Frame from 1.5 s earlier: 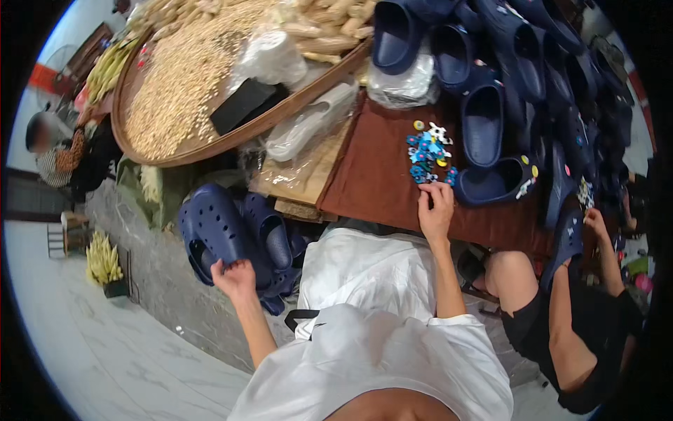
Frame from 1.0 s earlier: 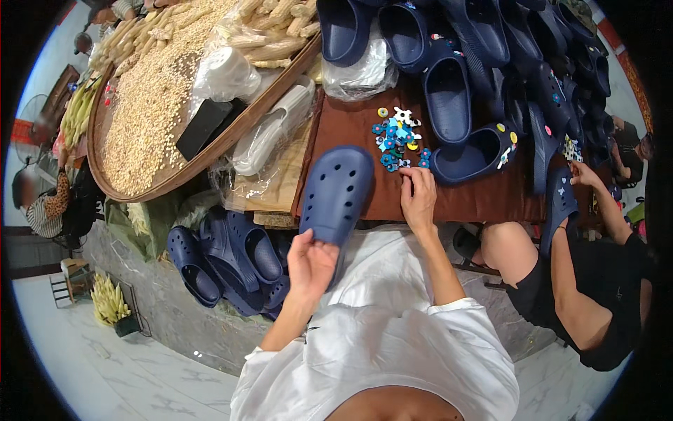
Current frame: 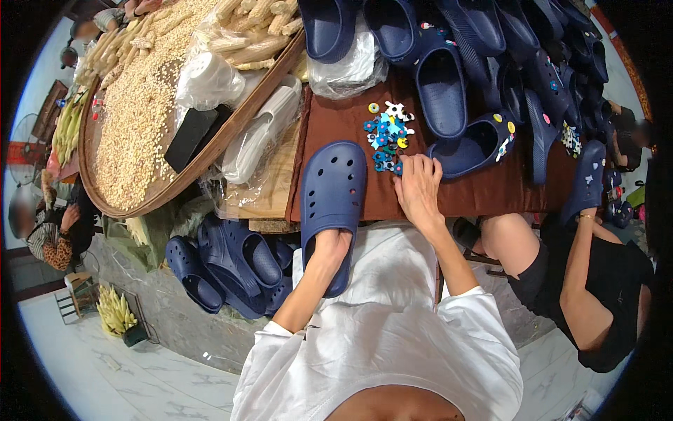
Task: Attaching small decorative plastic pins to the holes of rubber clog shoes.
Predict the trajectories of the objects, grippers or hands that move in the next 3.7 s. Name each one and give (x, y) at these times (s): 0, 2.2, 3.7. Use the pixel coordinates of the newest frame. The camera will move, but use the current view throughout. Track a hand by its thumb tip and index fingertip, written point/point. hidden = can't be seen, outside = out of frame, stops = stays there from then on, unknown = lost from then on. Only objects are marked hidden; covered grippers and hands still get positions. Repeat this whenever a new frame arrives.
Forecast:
blue flower pin: (399, 167) (373, 192) hidden
right hand: (402, 177)/(404, 157) (375, 190)/(380, 166) (394, 177)/(398, 170)

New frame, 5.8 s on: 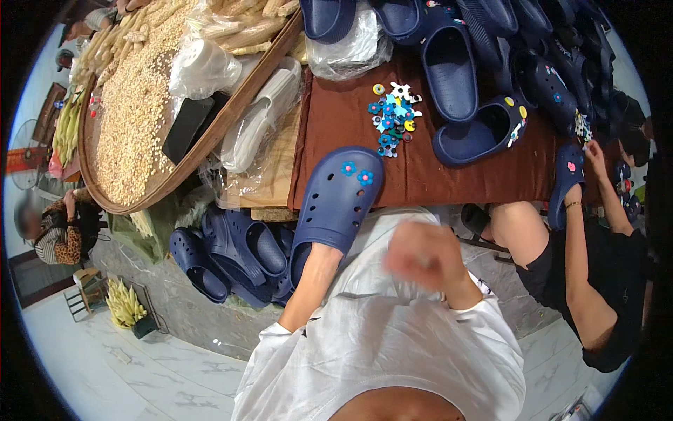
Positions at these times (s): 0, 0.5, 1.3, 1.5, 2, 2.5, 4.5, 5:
blue flower pin: hidden hidden (345, 153) (347, 153) (374, 165) hidden (356, 153) (355, 150)
white figure pin: hidden hidden (392, 154) (393, 152) (376, 173) (370, 181) (338, 163) (337, 159)
right hand: (394, 270)/(387, 261) outside (386, 160)/(397, 151) (388, 157)/(398, 148) (384, 175)/(382, 168) (377, 183)/(382, 176) (390, 146)/(391, 135) (400, 154)/(401, 145)

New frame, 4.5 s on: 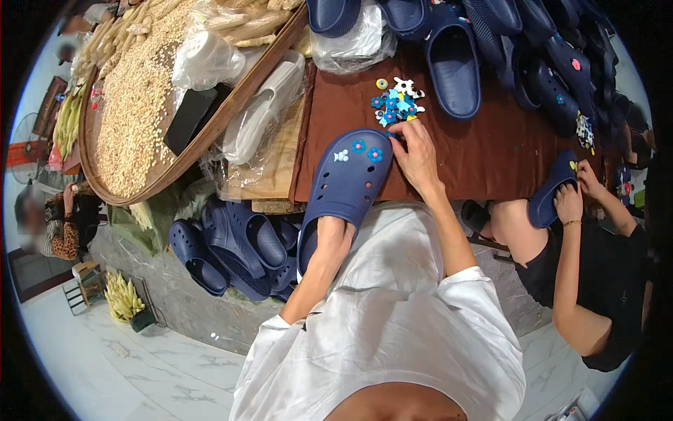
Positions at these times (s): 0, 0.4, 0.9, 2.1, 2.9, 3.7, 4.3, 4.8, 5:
blue flower pin: (374, 155) (374, 150) (360, 148) (384, 163) (376, 151) stops
blue flower pin: (359, 146) (357, 143) (342, 143) (370, 154) (358, 146) (359, 144) stops
white figure pin: (341, 156) (340, 153) (326, 155) (352, 163) (342, 156) stops
round swirl pin: hidden hidden (387, 146) (382, 179) (377, 164) stops
red pin: hidden hidden hidden hidden hidden (411, 128) (377, 181) stops
left hand: (336, 189)/(341, 177) (338, 186)/(344, 175) (325, 188)/(328, 177) (355, 205)/(352, 189) (362, 218)/(361, 199) (359, 207)/(363, 198) (366, 201)/(354, 178) (368, 207)/(355, 183) (370, 208)/(357, 185)
right hand: (393, 140)/(394, 130) (402, 149)/(404, 140) (385, 151)/(390, 140) (386, 176)/(389, 177) (380, 169)/(384, 165) (410, 133)/(417, 130) (382, 181)/(379, 178) stops

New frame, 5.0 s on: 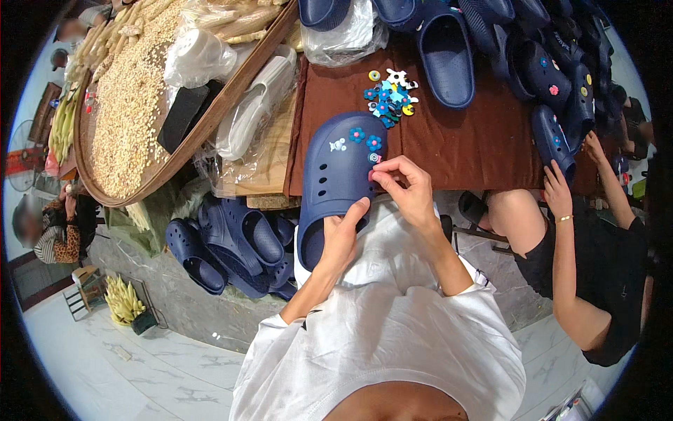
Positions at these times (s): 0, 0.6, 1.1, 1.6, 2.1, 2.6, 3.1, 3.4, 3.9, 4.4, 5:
blue flower pin: (373, 142) (374, 143) (356, 136) (361, 132) (358, 130) (367, 140) (367, 143) (373, 147) (371, 141) (367, 135) (384, 149)
blue flower pin: (356, 135) (357, 135) (339, 131) (343, 127) (339, 125) (348, 133) (349, 134) (355, 135) (354, 130) (350, 126) (370, 138)
white figure pin: (338, 145) (337, 147) (322, 145) (327, 139) (323, 137) (329, 142) (329, 143) (333, 142) (335, 139) (332, 136) (350, 142)
round swirl pin: (374, 158) (373, 159) (359, 150) (363, 147) (360, 144) (367, 156) (367, 159) (370, 163) (370, 156) (367, 149) (379, 164)
red pin: (371, 175) (367, 177) (357, 168) (360, 164) (359, 161) (362, 173) (360, 178) (362, 180) (362, 173) (361, 166) (373, 178)
blue flower pin: hidden hidden hidden (386, 121) (371, 170) (362, 185) (362, 191) (360, 194) (362, 185) (362, 179) (372, 193)
left hand: (365, 201)/(351, 178) (364, 206)/(355, 187) (348, 199)/(343, 176) (351, 194)/(342, 173) (351, 190)/(347, 172) (368, 193)/(351, 175) (363, 195)/(343, 176) (362, 194)/(350, 183) (358, 191)/(348, 174) (306, 177)/(322, 161) (318, 186)/(326, 172)
right hand: (376, 173)/(377, 170) (369, 173)/(374, 172) (386, 169)/(386, 166) (388, 129)/(390, 118) (377, 176)/(380, 168) (372, 196)/(366, 186) (371, 197)/(368, 189) (369, 197)/(370, 190) (368, 192)/(368, 181) (368, 186)/(372, 172) (398, 105)/(405, 97)

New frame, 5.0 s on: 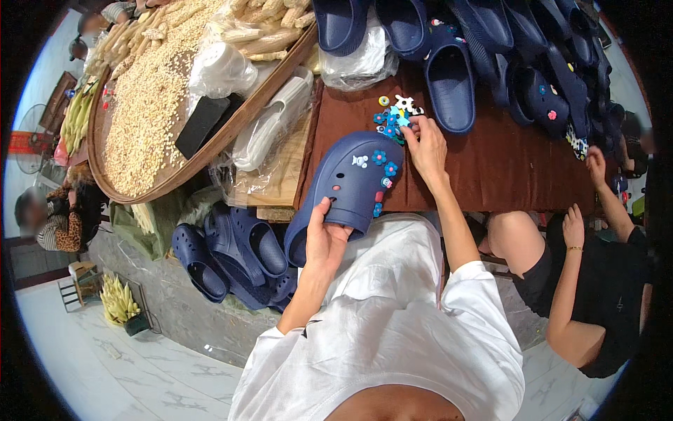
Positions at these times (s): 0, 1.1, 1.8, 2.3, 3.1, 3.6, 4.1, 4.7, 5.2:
navy rubber clog: (342, 195) (341, 189) (345, 185) (340, 188) (367, 119) outside (460, 23) (441, 44) (441, 44)
blue flower pin: (391, 168) hidden hidden hidden (391, 68) hidden hidden hidden hidden
blue flower pin: (379, 158) hidden (401, 168) hidden hidden hidden hidden hidden hidden
white figure pin: (360, 161) hidden (384, 165) (376, 158) hidden hidden hidden hidden hidden
round swirl pin: (386, 182) hidden hidden hidden (379, 83) hidden hidden hidden hidden
red pin: (380, 196) hidden (384, 203) (378, 168) (363, 95) hidden hidden hidden hidden
blue flower pin: (377, 209) (375, 220) (377, 214) (376, 211) (352, 108) hidden hidden hidden hidden
blue Alice lettering pin: (404, 123) (357, 183) (353, 177) (348, 173) (410, 30) outside outside hidden hidden
left hand: (328, 200)/(336, 187) (353, 187)/(346, 174) (335, 173)/(341, 170) (331, 178)/(341, 172) (322, 115)/(334, 107) outside (487, 30)/(483, 21) (442, 59)/(435, 33) (234, 241)/(228, 233)
right hand: (405, 129)/(412, 122) (377, 194)/(368, 184) (400, 194)/(394, 186) (371, 173)/(372, 165) (410, 180)/(407, 174) (411, 180)/(408, 174) (411, 179)/(409, 174) (432, 112)/(453, 97) (405, 176)/(401, 170)

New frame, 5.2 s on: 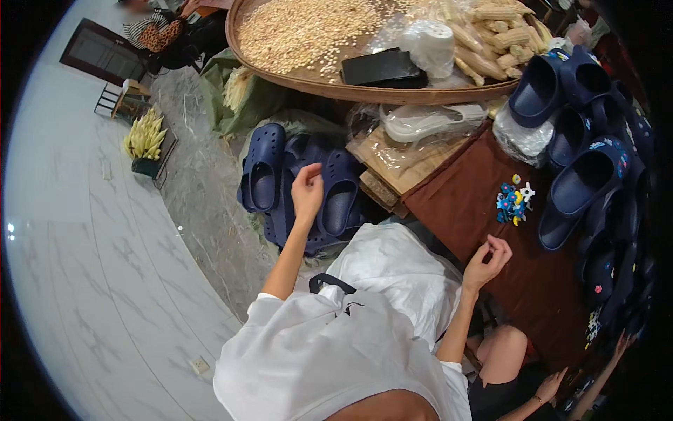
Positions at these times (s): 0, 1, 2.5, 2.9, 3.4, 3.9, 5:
navy rubber clog: (264, 166) (297, 150) (448, 222) (444, 225) (435, 228) (449, 232) (444, 229)
left hand: (318, 176)/(319, 165) (266, 148)/(281, 140) (447, 214)/(458, 212) (444, 231)/(451, 227) (436, 247)/(436, 244) (444, 235)/(453, 225) (435, 222)/(443, 214)
right hand: (488, 243)/(490, 236) (484, 241)/(486, 236) (479, 232)/(480, 226) (472, 236)/(476, 230) (469, 243)/(472, 242) (469, 238)/(476, 235) (507, 223)/(519, 219)

